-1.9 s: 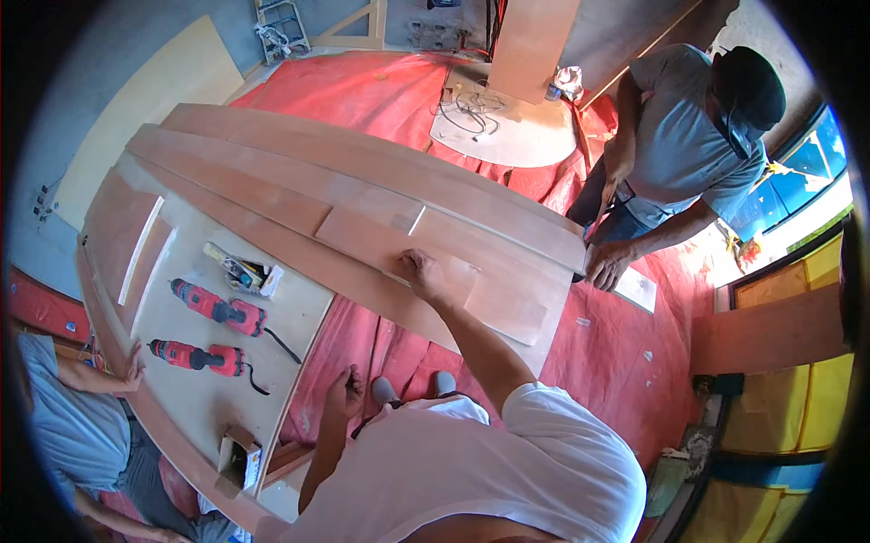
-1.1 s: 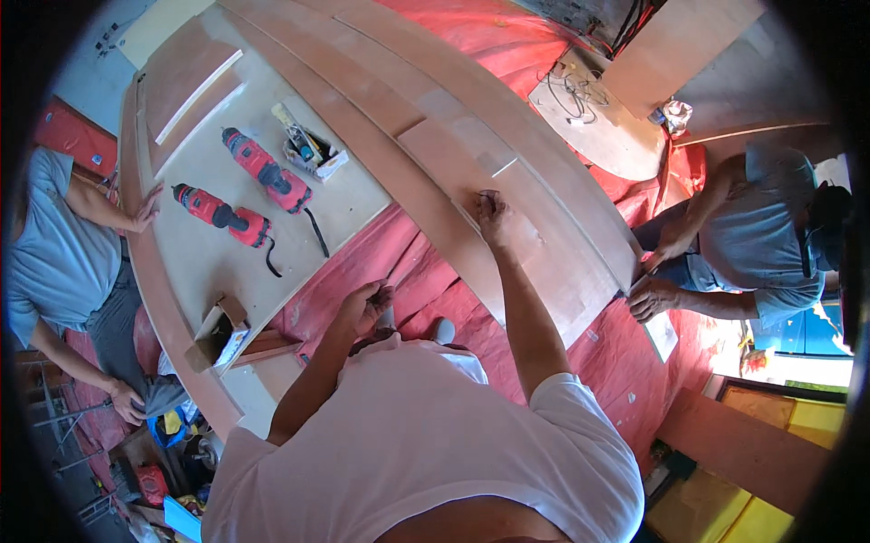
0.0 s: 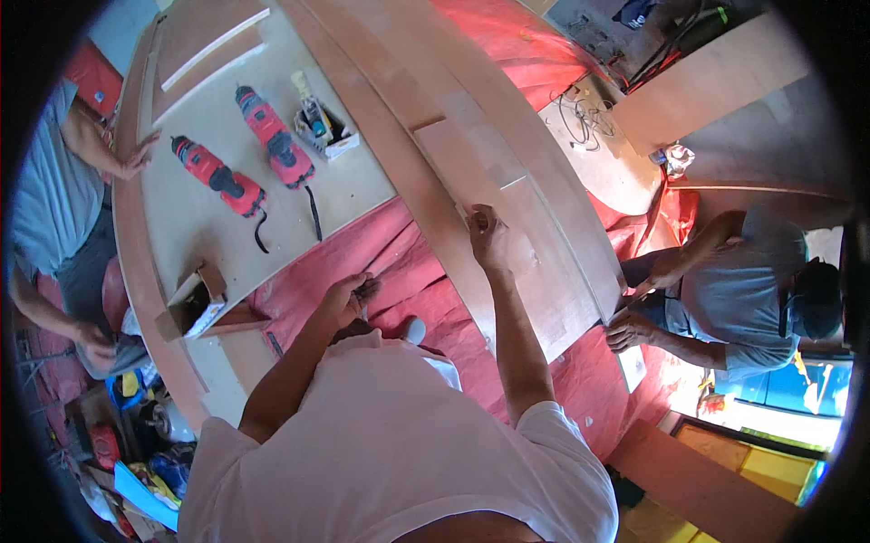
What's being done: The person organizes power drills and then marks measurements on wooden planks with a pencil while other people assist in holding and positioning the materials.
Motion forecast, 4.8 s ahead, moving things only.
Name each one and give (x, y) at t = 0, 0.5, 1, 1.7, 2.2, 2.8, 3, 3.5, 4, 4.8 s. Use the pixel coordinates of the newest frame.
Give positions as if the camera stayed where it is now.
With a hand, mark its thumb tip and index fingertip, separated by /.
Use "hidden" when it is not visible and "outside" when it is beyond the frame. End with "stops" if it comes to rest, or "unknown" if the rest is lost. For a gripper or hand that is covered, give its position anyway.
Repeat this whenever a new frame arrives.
left hand: (360, 272)/(368, 273) (365, 277)/(371, 276) (360, 278)/(366, 277) (361, 285)/(365, 284) (360, 290)/(366, 290) (359, 292)/(365, 291) (359, 291)/(366, 290) (362, 293)/(369, 291) (354, 284)/(361, 282) (188, 306)/(178, 311)
right hand: (473, 212)/(476, 204) (480, 220)/(481, 212) (481, 222)/(483, 216) (480, 227)/(485, 215) (484, 229)/(484, 222) (484, 230)/(488, 224) (484, 230)/(491, 219) (481, 230)/(484, 222) (488, 224)/(488, 218) (403, 266)/(405, 258)

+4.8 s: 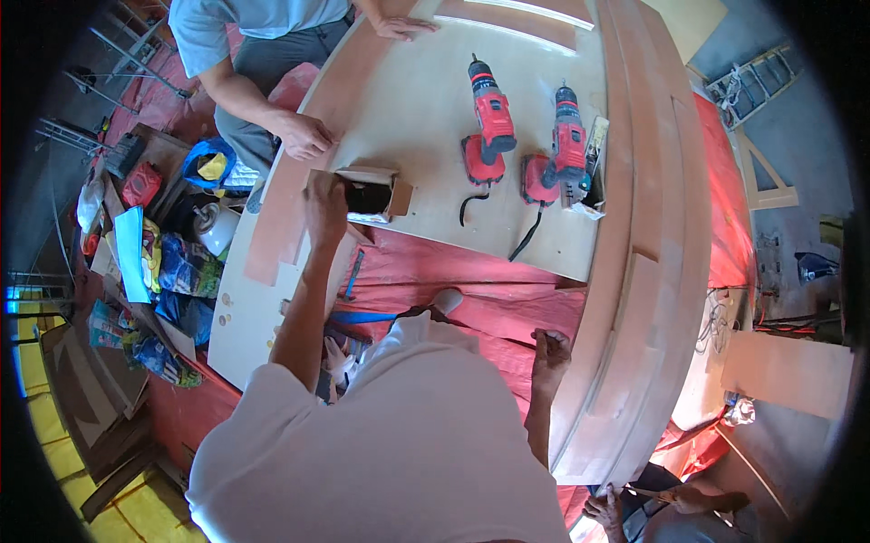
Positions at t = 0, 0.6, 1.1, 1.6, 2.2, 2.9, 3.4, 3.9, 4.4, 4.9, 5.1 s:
red cordless drill with black chuck and screwdriver bit: (489, 122) (489, 122) (489, 122) (479, 118) (466, 128) (428, 112) (430, 92) (439, 97) (419, 103) (394, 119) (392, 119)
open brown cardboard box of screws: (364, 194) (423, 218) (550, 323) (538, 331) (499, 231) (486, 190) stops
left hand: (347, 187)/(332, 179) (386, 219)/(399, 228) (534, 306)/(530, 297) (493, 167)/(476, 136) (461, 171)/(462, 152) (429, 152)/(429, 131) (436, 132)/(438, 112) (423, 176)/(396, 144) (438, 104)/(434, 99) (415, 108)/(409, 106) (413, 113)/(411, 105)
right hand: (539, 333)/(546, 329) (465, 244)/(473, 226) (548, 342)/(559, 335) (537, 354)/(540, 351) (510, 257)/(515, 253) (508, 268)/(516, 261) (538, 231)/(563, 217) (544, 172)/(556, 165) (547, 319)/(551, 308) (536, 323)/(539, 310) (534, 324)/(535, 311)

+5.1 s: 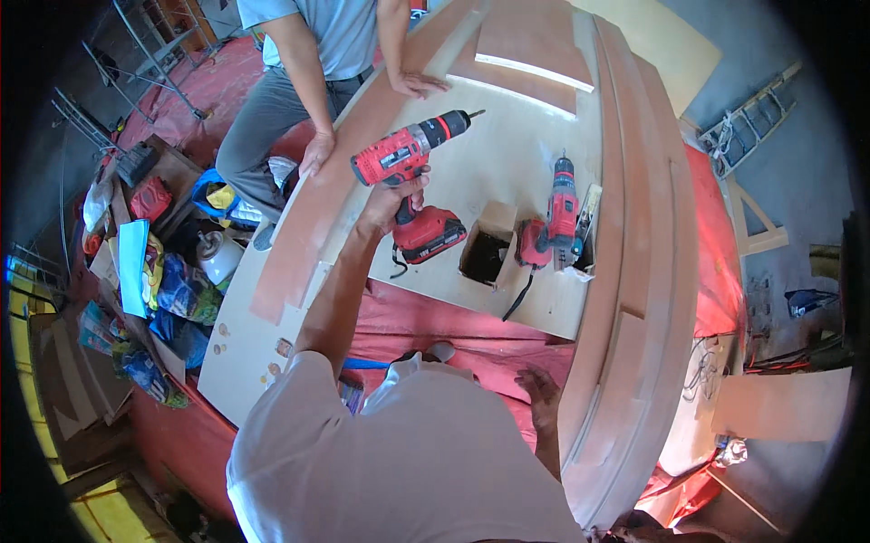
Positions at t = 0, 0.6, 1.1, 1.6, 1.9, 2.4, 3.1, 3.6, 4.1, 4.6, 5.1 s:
red cordless drill with black chuck and screwdriver bit: (408, 179) (401, 180) (405, 183) (408, 186) (407, 187) (400, 187) (400, 185) (414, 185) (407, 184) (401, 191) (437, 165)
red cordless drill with gray chuck and drill bit: (555, 217) (555, 217) (555, 217) (561, 214) (564, 208) (589, 225) (591, 243) (597, 249) (572, 258) (594, 255) (631, 246)
left hand: (427, 175)/(426, 166) (418, 181)/(414, 173) (416, 191)/(413, 185) (415, 193)/(413, 188) (419, 194)/(417, 186) (413, 194)/(409, 189) (412, 191)/(407, 188) (416, 201)/(411, 194) (415, 194)/(414, 187) (414, 179)/(418, 179) (426, 148)/(437, 136)
right hand: (526, 377)/(528, 365) (520, 381)/(521, 369) (519, 370)/(523, 356) (543, 237)/(553, 226) (562, 219)/(570, 210) (589, 229)/(593, 218) (589, 249)/(592, 235) (584, 255)/(590, 244) (556, 261)/(559, 257) (590, 251)/(588, 246) (657, 244)/(656, 235)

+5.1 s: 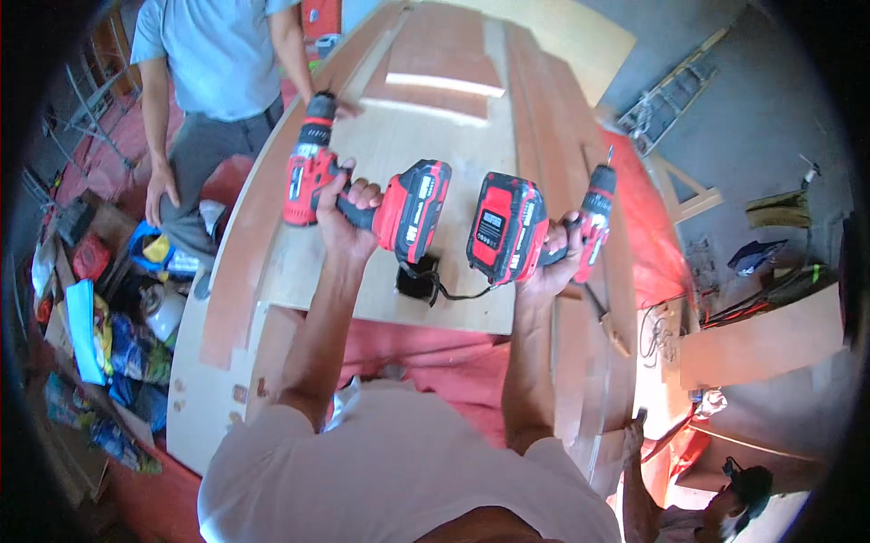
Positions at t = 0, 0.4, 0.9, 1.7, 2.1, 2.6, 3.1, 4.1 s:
red cordless drill with black chuck and screwdriver bit: (351, 190) (360, 164) (384, 162) (395, 165) (377, 181) (375, 187) (381, 180) (375, 198)
red cordless drill with gray chuck and drill bit: (551, 233) (576, 227) (624, 267) (623, 272) (591, 266) (597, 261) (597, 251) (539, 250)
left hand: (339, 175)/(348, 162) (364, 151)/(372, 128) (399, 160)/(400, 129) (404, 170)/(410, 142) (384, 188)/(391, 164) (397, 201)/(397, 177) (408, 199)/(412, 172) (390, 205)/(395, 200)
right hand: (578, 227)/(575, 218) (606, 227)/(609, 215) (636, 264)/(650, 236) (614, 266)/(626, 239) (578, 262)/(589, 236) (571, 265)/(583, 242) (569, 267)/(580, 242) (522, 276)/(529, 256)

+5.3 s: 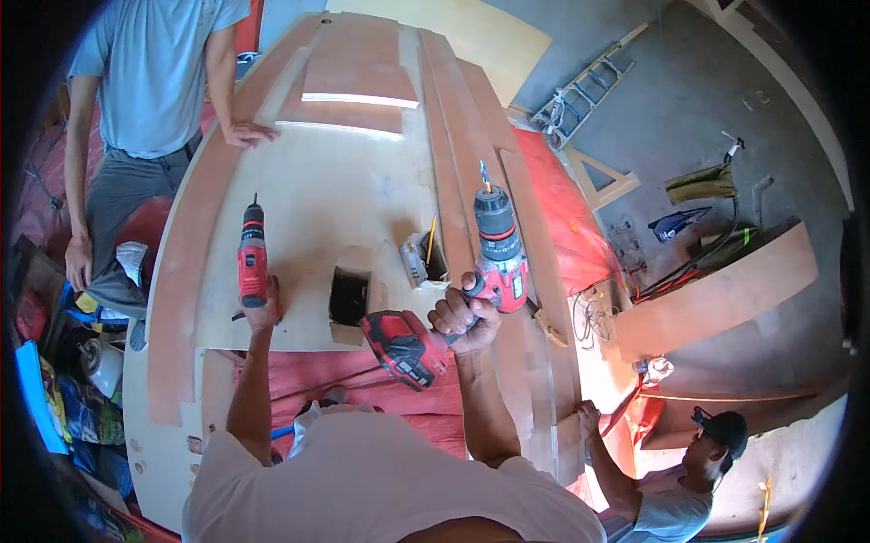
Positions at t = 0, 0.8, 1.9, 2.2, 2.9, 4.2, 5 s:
red cordless drill with black chuck and screwdriver bit: (256, 267) (242, 273) (238, 279) (236, 278) (242, 280) (216, 260) (231, 252)
red cordless drill with gray chuck and drill bit: (469, 292) (417, 252) (395, 267) (391, 269) (401, 276) stops
open brown cardboard box of screws: (349, 296) (349, 296) (349, 296) (349, 296) (349, 296) (336, 301) (359, 319)
left hand: (269, 276)/(269, 278) (262, 285)/(260, 287) (253, 289)/(250, 283) (249, 287)/(245, 281) (251, 227)/(247, 233) (222, 208)/(217, 202) (364, 246)/(362, 242)
right hand: (479, 300)/(469, 281) (403, 261)/(409, 250) (377, 285)/(382, 278) (385, 311)/(403, 291) (382, 379)/(380, 373) (329, 304)/(332, 296) (376, 347)/(381, 341)

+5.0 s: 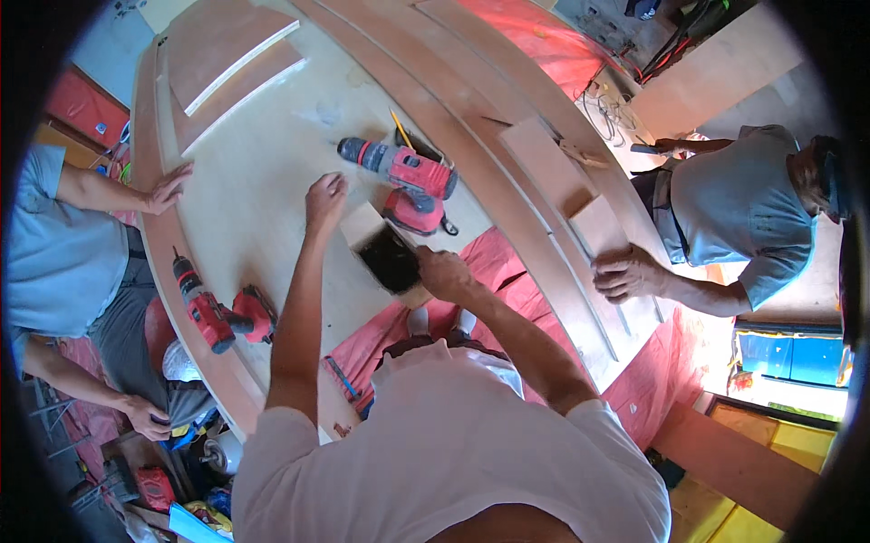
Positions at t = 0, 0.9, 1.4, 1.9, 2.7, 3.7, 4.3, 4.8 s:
red cordless drill with gray chuck and drill bit: (405, 179) (405, 179) (405, 179) (388, 191) (269, 272) (314, 254) hidden hidden
open brown cardboard box of screws: (389, 257) (474, 282) (470, 287) (495, 296) (402, 207) (438, 187) stops
small white carton with pencil and tools: (420, 147) (299, 180) stops
left hand: (344, 177)/(340, 173) (273, 186)/(266, 197) (418, 228)/(393, 191) (420, 203)/(413, 191) (296, 261)/(286, 254) (507, 214)/(545, 184) (513, 215)/(540, 186) (527, 207)/(535, 187)
right hand: (425, 264)/(426, 254) (502, 295)/(496, 282) (495, 298)/(491, 289) (509, 317)/(506, 306) (400, 219)/(408, 207) (547, 284)/(556, 266) (566, 276)/(588, 259) (544, 247)/(563, 209)

